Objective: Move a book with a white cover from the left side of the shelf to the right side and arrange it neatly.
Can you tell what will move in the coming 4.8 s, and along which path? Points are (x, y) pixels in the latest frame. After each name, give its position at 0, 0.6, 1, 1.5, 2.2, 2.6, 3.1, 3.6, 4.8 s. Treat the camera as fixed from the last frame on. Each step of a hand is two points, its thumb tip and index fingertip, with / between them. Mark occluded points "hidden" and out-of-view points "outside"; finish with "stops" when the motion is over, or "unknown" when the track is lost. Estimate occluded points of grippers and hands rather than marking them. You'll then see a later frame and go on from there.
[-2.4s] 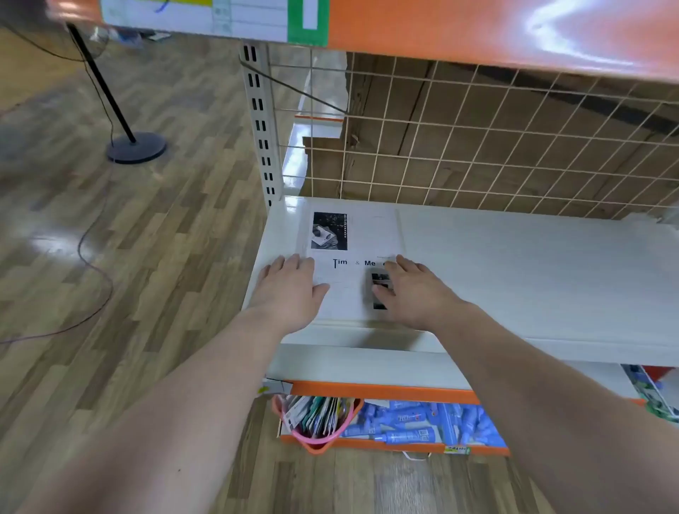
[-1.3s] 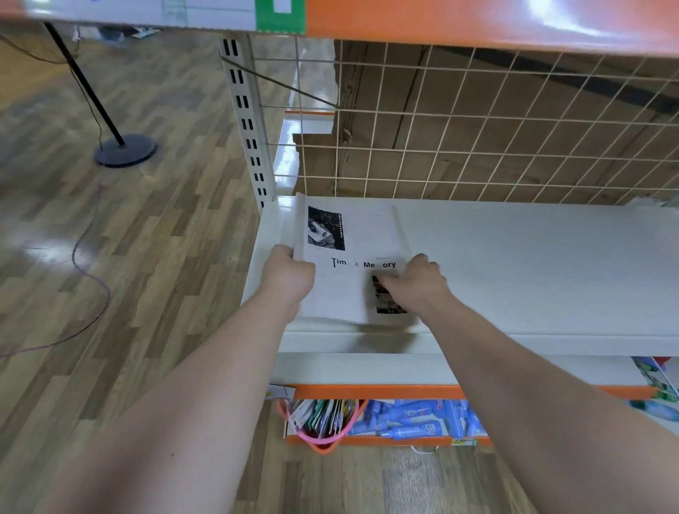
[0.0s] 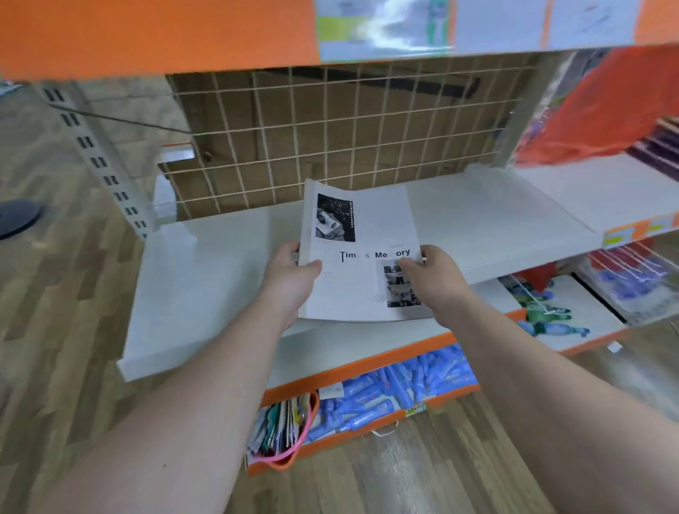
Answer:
white Time & Memory book: (360, 254) (545, 252) (658, 267) outside outside outside outside outside outside
left hand: (316, 260)/(309, 246) (498, 248)/(496, 235) (603, 253)/(599, 237) outside outside outside outside outside outside
right hand: (405, 256)/(403, 262) (595, 268)/(589, 268) outside outside outside outside outside outside outside

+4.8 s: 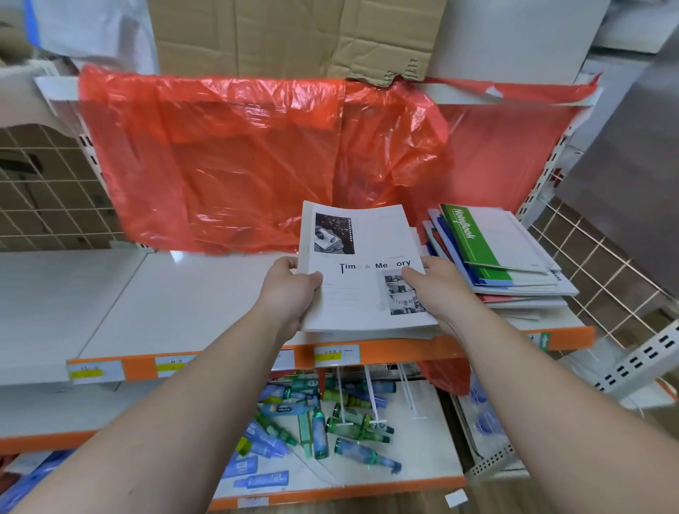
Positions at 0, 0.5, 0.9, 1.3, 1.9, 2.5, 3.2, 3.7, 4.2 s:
white Time & Memory book: (362, 266) (189, 299) (15, 336) outside outside outside outside outside outside
left hand: (316, 273)/(309, 265) (136, 327)/(126, 319) outside outside outside outside outside outside outside
right hand: (405, 265)/(398, 259) (237, 283)/(228, 282) (76, 316)/(65, 323) outside outside outside outside/(2, 306) outside outside

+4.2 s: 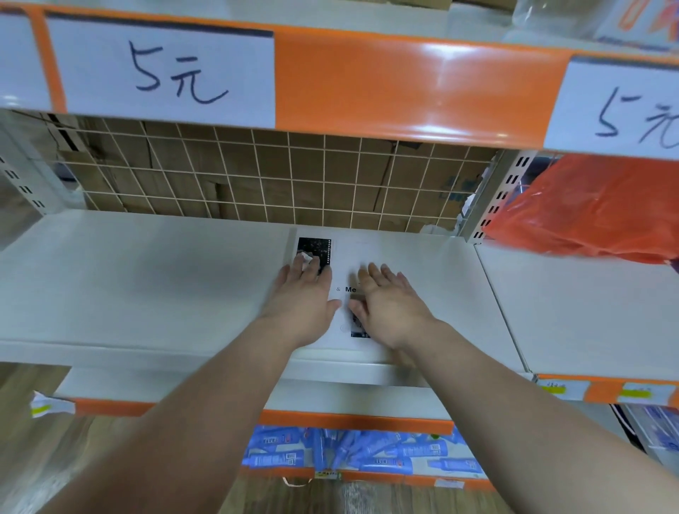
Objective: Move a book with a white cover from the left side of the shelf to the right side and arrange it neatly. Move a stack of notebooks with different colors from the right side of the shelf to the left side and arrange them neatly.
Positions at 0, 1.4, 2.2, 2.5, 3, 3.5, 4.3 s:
left hand: (337, 294)/(325, 261) outside/(666, 317) outside outside outside outside outside
right hand: (353, 297)/(361, 265) outside outside outside outside outside outside

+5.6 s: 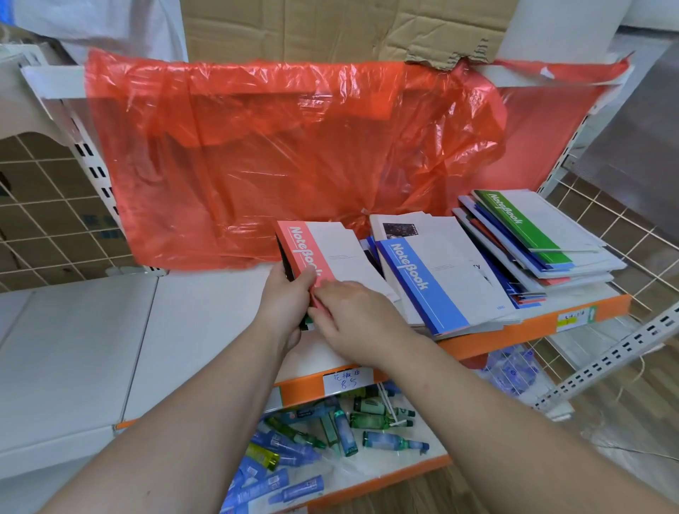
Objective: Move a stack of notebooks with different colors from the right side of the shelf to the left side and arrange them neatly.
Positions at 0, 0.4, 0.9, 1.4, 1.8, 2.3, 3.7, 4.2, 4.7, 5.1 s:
pink-striped notebook: (332, 265) (332, 272) (330, 275) (302, 283) (283, 280) hidden hidden hidden hidden hidden
blue-striped notebook: (445, 280) (443, 276) (431, 272) (317, 286) (279, 289) (265, 280) (269, 312) stops
left hand: (311, 262)/(315, 256) (307, 266)/(306, 256) (306, 268)/(304, 257) (299, 274)/(299, 265) (261, 271)/(267, 268) (250, 280)/(243, 269) (256, 319)/(240, 321) (256, 321)/(240, 325) (286, 304)/(266, 277) (323, 298)/(302, 268)
right hand: (313, 303)/(314, 297) (398, 290)/(419, 273) (401, 276)/(398, 263) (322, 277)/(321, 270) (323, 267)/(321, 269) (299, 276)/(301, 265) (301, 309)/(317, 304) (302, 309)/(316, 306) (302, 301)/(311, 274) (343, 284)/(353, 257)

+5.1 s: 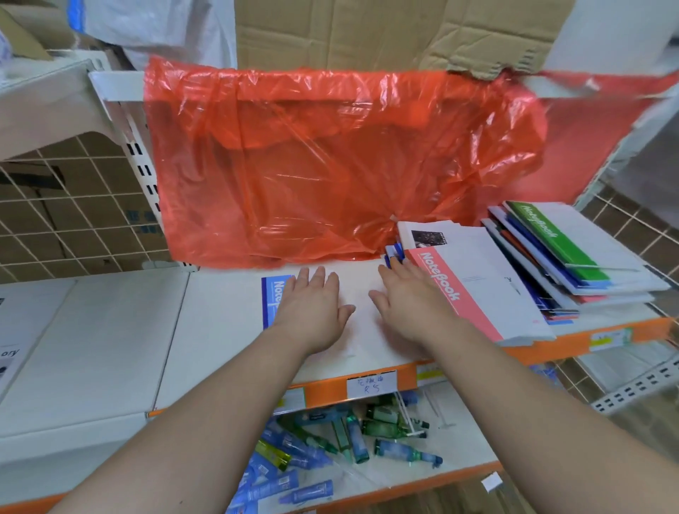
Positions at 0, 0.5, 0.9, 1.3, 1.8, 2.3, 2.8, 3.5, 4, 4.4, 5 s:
pink-striped notebook: (475, 293) (473, 291) (388, 282) (373, 263) (439, 243) (382, 239) (304, 315) (307, 317) (306, 319) (304, 318) (303, 312)
left hand: (351, 303)/(331, 272) (379, 310)/(362, 286) (365, 275)/(376, 283) (340, 256)/(346, 252) (394, 251)/(398, 246) (349, 252)/(343, 241) (275, 317)/(265, 310) (281, 321)/(267, 325) (280, 323)/(266, 327) (276, 311)/(262, 315) (430, 290)/(411, 266)
right hand: (371, 289)/(381, 263) (451, 303)/(448, 288) (370, 302)/(365, 289) (407, 261)/(410, 249) (471, 262)/(472, 258) (423, 260)/(416, 244) (329, 313)/(337, 303) (330, 315)/(340, 311) (332, 315)/(343, 317) (330, 307)/(337, 297) (455, 286)/(463, 273)

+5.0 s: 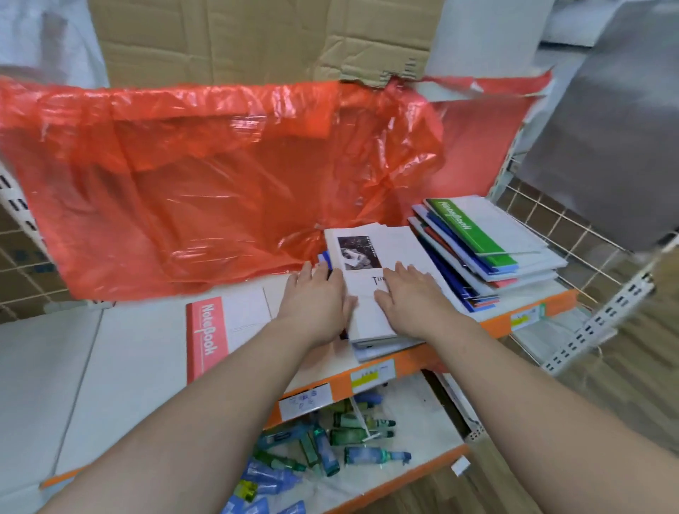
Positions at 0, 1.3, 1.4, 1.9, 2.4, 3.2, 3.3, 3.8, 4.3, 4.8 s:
white Time & Memory book: (387, 280) (392, 273) (382, 265) (209, 320) outside outside outside outside outside outside
left hand: (353, 296)/(335, 274) (340, 272)/(335, 268) (325, 271)/(322, 264) (134, 353)/(129, 341) outside outside outside outside outside outside
right hand: (378, 289)/(387, 274) (439, 269)/(440, 274) (432, 267)/(435, 280) (267, 303)/(254, 313) (25, 414)/(17, 421) outside outside outside outside outside

